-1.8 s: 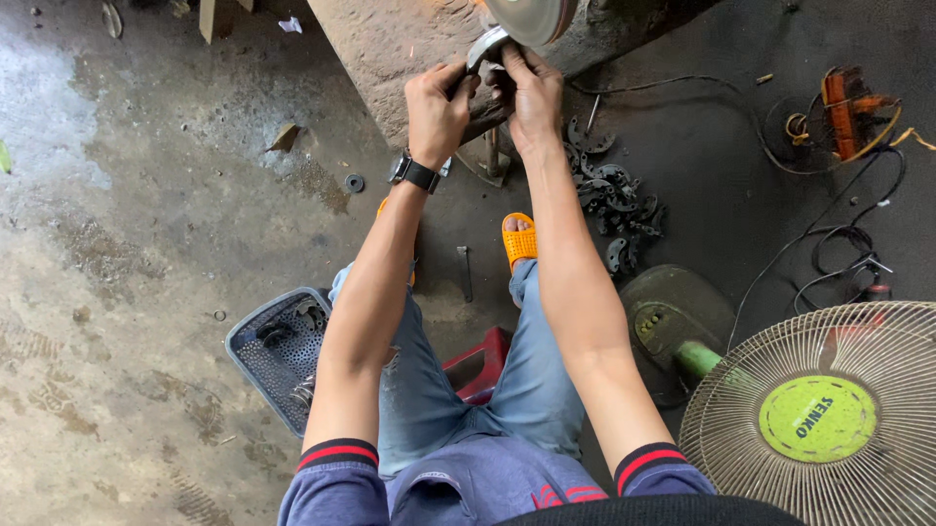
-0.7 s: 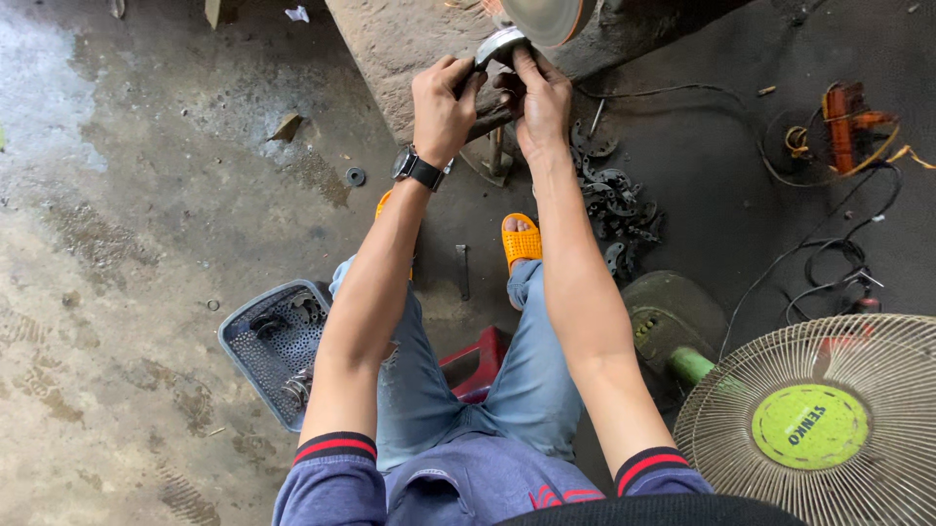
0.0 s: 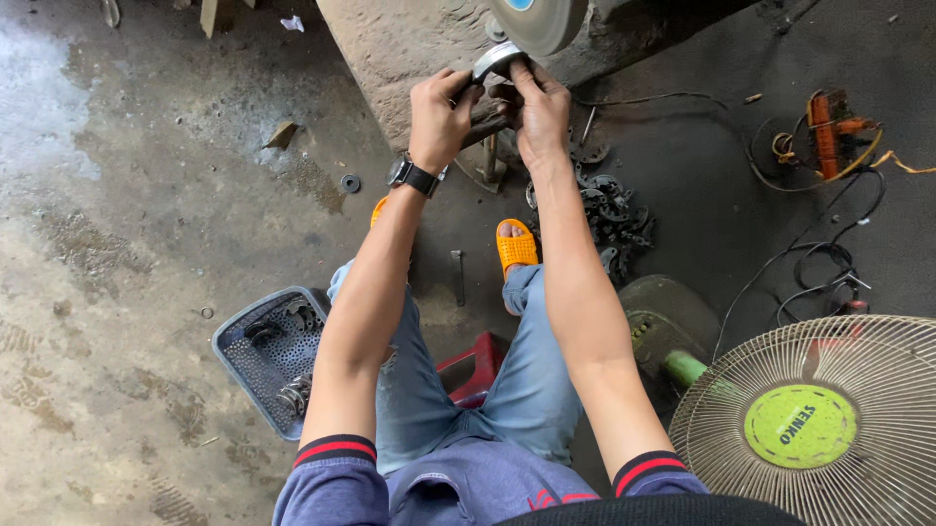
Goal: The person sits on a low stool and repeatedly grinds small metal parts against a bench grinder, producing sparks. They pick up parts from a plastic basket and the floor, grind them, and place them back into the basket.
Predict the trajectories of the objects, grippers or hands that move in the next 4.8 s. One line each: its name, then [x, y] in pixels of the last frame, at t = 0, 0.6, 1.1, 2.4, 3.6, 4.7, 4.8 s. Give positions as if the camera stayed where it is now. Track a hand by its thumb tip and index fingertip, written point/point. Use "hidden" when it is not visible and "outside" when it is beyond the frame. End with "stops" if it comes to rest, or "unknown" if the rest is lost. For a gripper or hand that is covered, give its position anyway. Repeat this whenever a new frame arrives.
curved metal brake shoe: [496, 56] [501, 51] [510, 59] [527, 62] [534, 63] [513, 62] [521, 56]
left hand: [481, 87]/[478, 91] [485, 68]/[487, 70] [485, 85]/[486, 71] [519, 89]/[518, 98] [526, 68]/[532, 63] [490, 86]/[491, 81] [505, 79]/[504, 72]
right hand: [513, 61]/[505, 61] [524, 58]/[520, 59] [521, 68]/[523, 62] [548, 48]/[539, 59] [561, 52]/[563, 48] [525, 69]/[524, 67] [539, 59]/[535, 60]

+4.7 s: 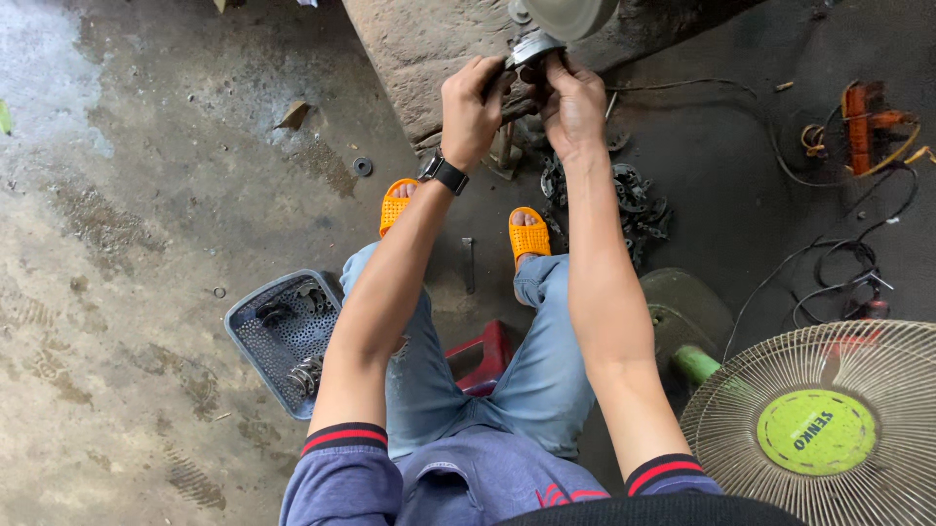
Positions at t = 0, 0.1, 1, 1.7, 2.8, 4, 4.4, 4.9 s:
curved metal brake shoe: [532, 48] [541, 42] [551, 50] [538, 51] [493, 47] [499, 42] [509, 36] [516, 33]
left hand: [507, 73]/[509, 68] [523, 67]/[523, 59] [543, 66]/[547, 64] [528, 80]/[526, 88] [471, 76]/[469, 73] [475, 76]/[478, 66] [486, 72]/[484, 85] [496, 63]/[492, 72]
right hand: [544, 55]/[543, 53] [560, 45]/[555, 46] [571, 34]/[569, 44] [558, 44]/[556, 48] [505, 54]/[501, 55] [512, 50]/[507, 54] [522, 43]/[515, 48] [532, 38]/[525, 38]

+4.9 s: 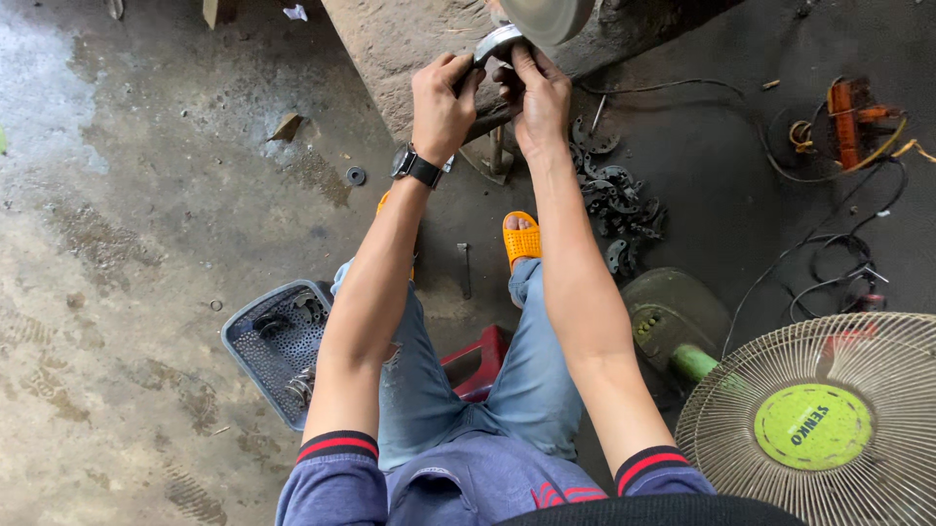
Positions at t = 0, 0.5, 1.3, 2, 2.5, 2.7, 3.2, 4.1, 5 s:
curved metal brake shoe: [497, 41] [477, 56] [561, 49] [512, 53] [514, 64] [535, 56] [517, 55] [471, 199] [490, 198]
left hand: [479, 70]/[476, 79] [452, 82]/[451, 74] [535, 56]/[530, 72] [500, 83]/[508, 91] [488, 88]/[487, 83] [499, 70]/[506, 64] [486, 74]/[493, 63] [469, 246]/[474, 239] [475, 243]/[483, 241]
right hand: [514, 45]/[506, 45] [489, 65]/[485, 60] [574, 65]/[561, 66] [528, 55]/[536, 84] [524, 71]/[523, 67] [547, 58]/[541, 62] [528, 54]/[529, 56] [475, 183]/[477, 207] [502, 191]/[488, 187]

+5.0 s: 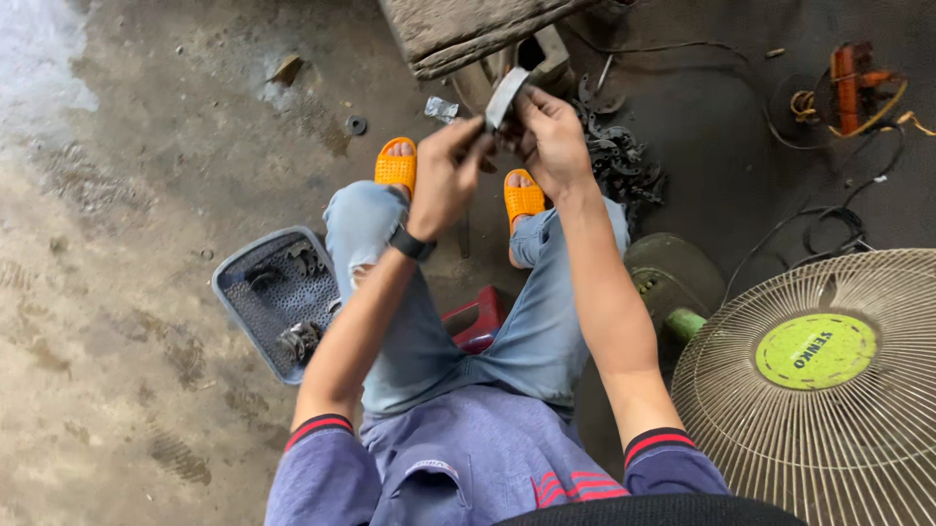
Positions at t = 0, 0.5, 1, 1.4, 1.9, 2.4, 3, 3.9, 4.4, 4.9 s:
curved metal brake shoe: [506, 96] outside outside outside outside outside outside [192, 265] [285, 297] [289, 298]
left hand: [490, 140]/[498, 137] outside outside outside outside/[489, 4] outside outside [193, 247]/[206, 253] [299, 292]/[301, 296] [302, 293]/[297, 297]
right hand: [518, 94]/[503, 91] outside outside outside outside outside outside [529, 131]/[521, 130] [558, 129]/[561, 131] [585, 146]/[585, 150]

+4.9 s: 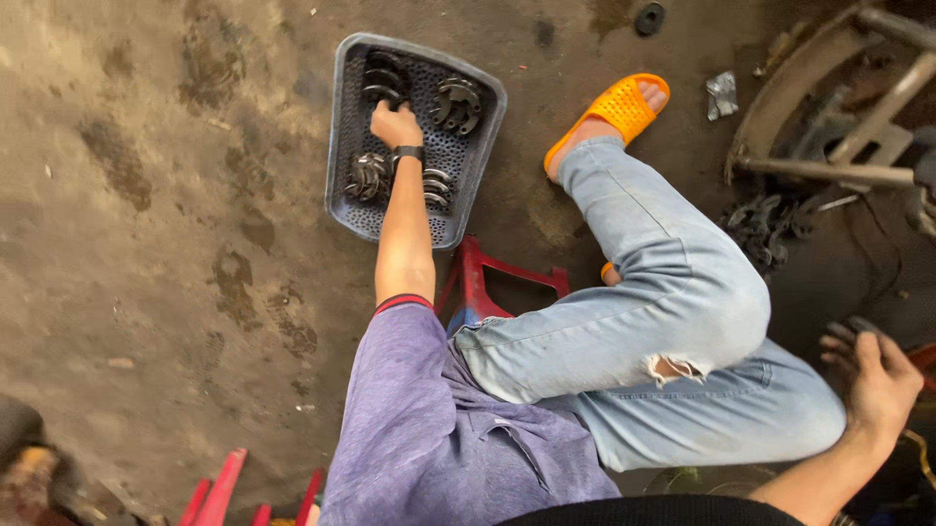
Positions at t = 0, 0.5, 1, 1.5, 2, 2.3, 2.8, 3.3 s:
curved metal brake shoe: hidden hidden hidden hidden [794, 282] outside outside outside
left hand: [402, 102]/[392, 100] [495, 105]/[476, 82] outside [915, 346]/outside [889, 328]/[916, 317] [897, 334]/outside outside outside
right hand: [862, 332]/[849, 326] [918, 340]/[908, 330] [682, 334]/[673, 333] [717, 262]/[711, 270] [791, 276]/[790, 279] outside outside outside

